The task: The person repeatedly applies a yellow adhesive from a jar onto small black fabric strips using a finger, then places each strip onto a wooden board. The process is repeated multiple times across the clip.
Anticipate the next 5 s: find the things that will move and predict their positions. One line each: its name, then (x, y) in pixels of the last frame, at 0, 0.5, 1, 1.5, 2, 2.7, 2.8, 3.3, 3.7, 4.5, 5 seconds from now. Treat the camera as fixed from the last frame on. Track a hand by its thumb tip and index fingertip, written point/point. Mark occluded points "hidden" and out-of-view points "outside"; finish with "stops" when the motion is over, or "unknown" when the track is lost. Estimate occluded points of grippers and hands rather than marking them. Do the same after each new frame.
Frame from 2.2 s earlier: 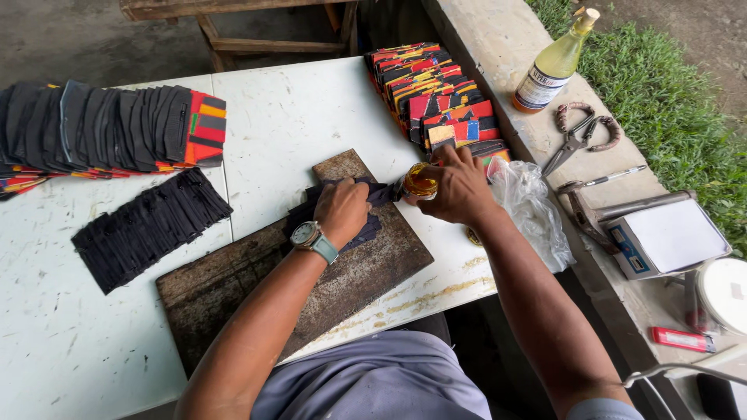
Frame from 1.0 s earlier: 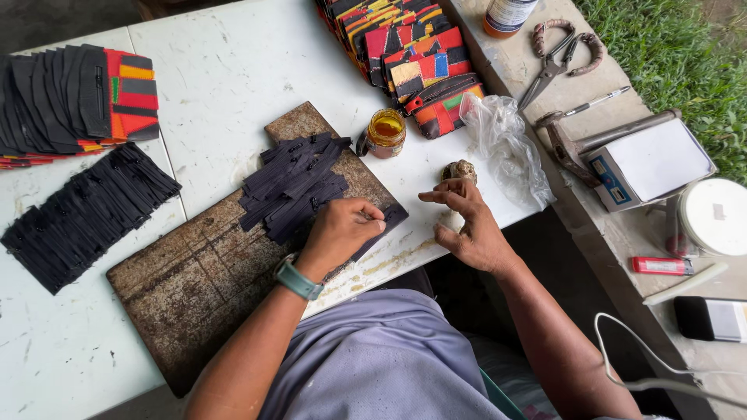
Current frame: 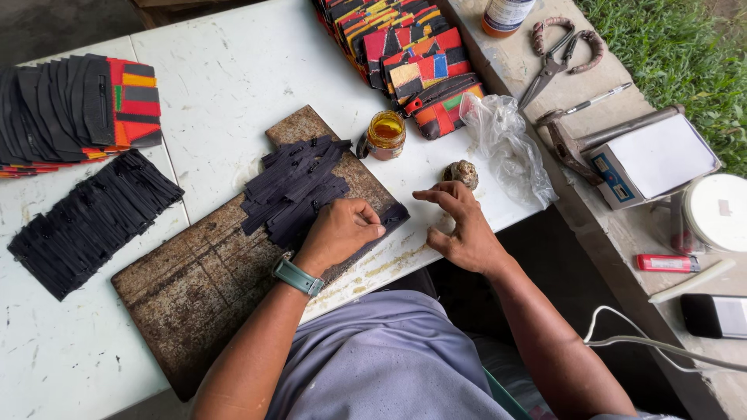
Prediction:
left hand: (382, 231)/(375, 226) (387, 232)/(379, 229) (390, 233)/(381, 229) (387, 237)/(373, 219) (378, 244)/(361, 218) (347, 245)/(333, 231) (346, 245)/(333, 231) (363, 248)/(366, 230) (360, 256)/(365, 231) (352, 251)/(362, 233) (351, 249)/(361, 234)
right hand: (433, 237)/(418, 196) (440, 243)/(420, 200) (430, 251)/(408, 205) (439, 262)/(425, 213) (423, 251)/(412, 214) (429, 144)/(398, 134) (434, 144)/(402, 129) (435, 280)/(413, 196) (426, 291)/(412, 214) (400, 310)/(386, 244) (389, 308)/(365, 256)

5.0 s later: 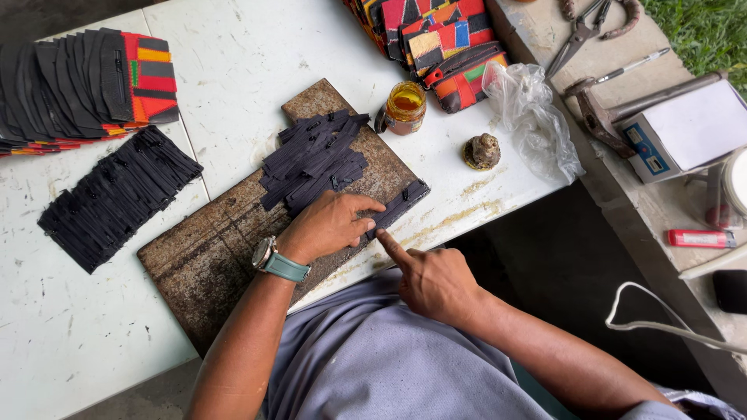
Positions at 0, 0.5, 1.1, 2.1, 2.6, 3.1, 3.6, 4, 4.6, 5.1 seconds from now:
black zipper strip: (397, 209) (394, 208) (394, 213) (411, 195) (404, 206) stops
left hand: (369, 224)/(379, 209) (369, 225)/(378, 209) (398, 193)/(408, 190) (387, 194)/(378, 176) (384, 219)/(364, 199) stops
right hand: (408, 282)/(384, 231) (414, 261)/(392, 220) (408, 279)/(388, 248) (424, 213)/(450, 145) (431, 188)/(448, 141) (430, 117)/(420, 97) (428, 122)/(417, 99) (413, 121)/(415, 91) (431, 131)/(418, 91) (447, 220)/(427, 180)

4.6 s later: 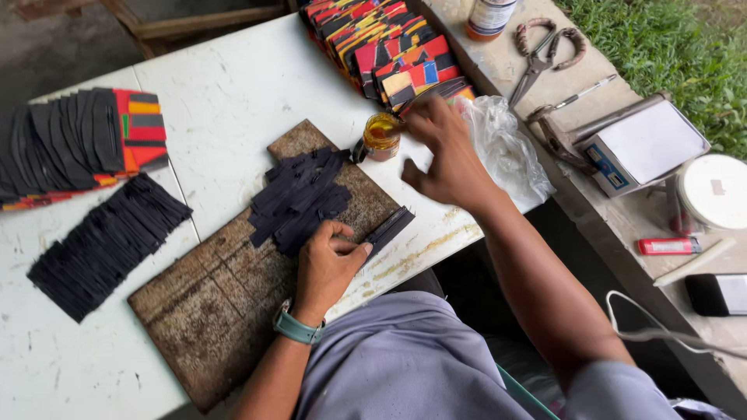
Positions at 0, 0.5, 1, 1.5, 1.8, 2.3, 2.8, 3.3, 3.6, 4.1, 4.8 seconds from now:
black zipper strip: (385, 233) (384, 233) (382, 232) (384, 236) (385, 237) (386, 235) (385, 237) (384, 234) (383, 237) (375, 235) (362, 232)
right hand: (405, 165)/(390, 131) (430, 246)/(408, 209) (421, 264)/(407, 216) (411, 144)/(381, 131) (405, 143)/(381, 137) (435, 177)/(403, 146) (430, 296)/(410, 224) (413, 305)/(398, 229) (409, 319)/(387, 249) (393, 308)/(368, 261) (423, 251)/(416, 211)

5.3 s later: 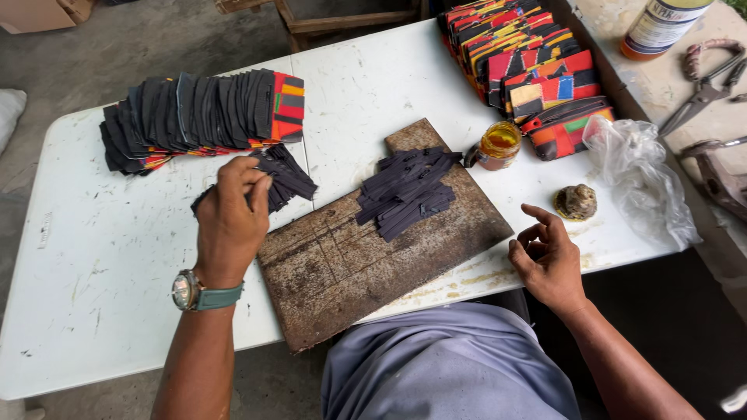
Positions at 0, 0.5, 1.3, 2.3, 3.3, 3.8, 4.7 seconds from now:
black zipper strip: hidden hidden hidden hidden (410, 180) (399, 215) (471, 227)
left hand: (269, 180)/(250, 160) (260, 181)/(247, 167) (256, 161)/(252, 146) (282, 147)/(271, 134) (398, 198)/(392, 199) (414, 220)/(420, 213) (459, 232)/(461, 229)
right hand: (513, 246)/(525, 210) (508, 243)/(525, 207) (507, 244)/(522, 209) (523, 210)/(533, 174) (535, 153)/(501, 146) (549, 160)/(511, 140) (502, 257)/(522, 177)

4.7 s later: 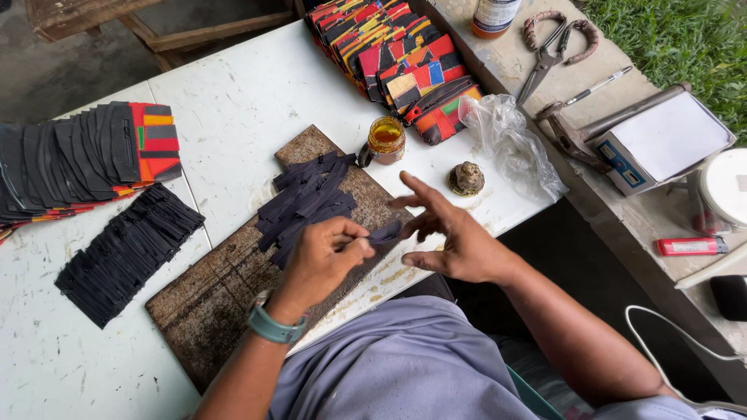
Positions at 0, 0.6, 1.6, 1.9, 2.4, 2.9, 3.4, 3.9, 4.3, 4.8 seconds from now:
black zipper strip: (376, 237) (388, 235) (387, 236) (386, 235) (389, 244) (387, 242) stops
left hand: (365, 245)/(367, 240) (390, 223)/(385, 216) (389, 230)/(380, 226) (387, 230)/(379, 226) (380, 248)/(365, 227) (369, 255)/(355, 234) (355, 238)/(346, 228) (371, 255)/(378, 243) stops
right hand: (407, 261)/(405, 180) (452, 217)/(452, 182) (432, 238)/(406, 213) (440, 243)/(414, 218) (434, 165)/(404, 139) (412, 140)/(384, 139) (448, 238)/(416, 177) (433, 302)/(400, 237) (418, 315)/(391, 241) (400, 313)/(379, 262)

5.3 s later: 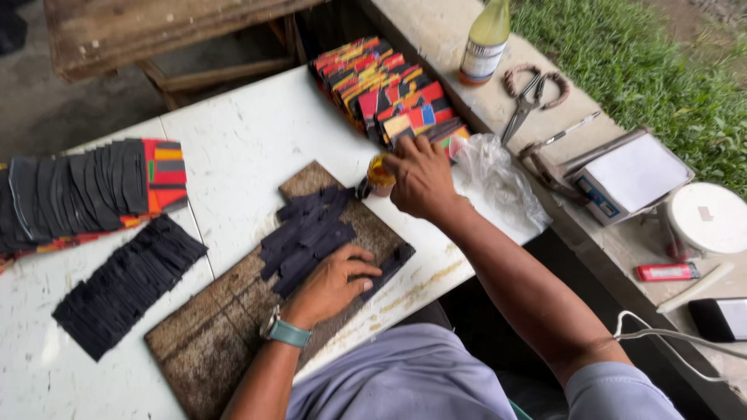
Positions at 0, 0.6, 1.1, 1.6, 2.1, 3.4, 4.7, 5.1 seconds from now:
left hand: (370, 287)/(378, 276) (363, 283)/(371, 270) (361, 282)/(371, 271) (361, 280)/(370, 269) (382, 254)/(392, 246) (364, 272)/(350, 263) (363, 279)/(347, 272) (362, 279)/(347, 270)
right hand: (400, 180)/(386, 164) (422, 273)/(401, 202) (411, 333)/(401, 253) (398, 335)/(372, 279) (441, 284)/(424, 238) (421, 244)/(427, 200) (378, 194)/(374, 167) (410, 189)/(394, 166)

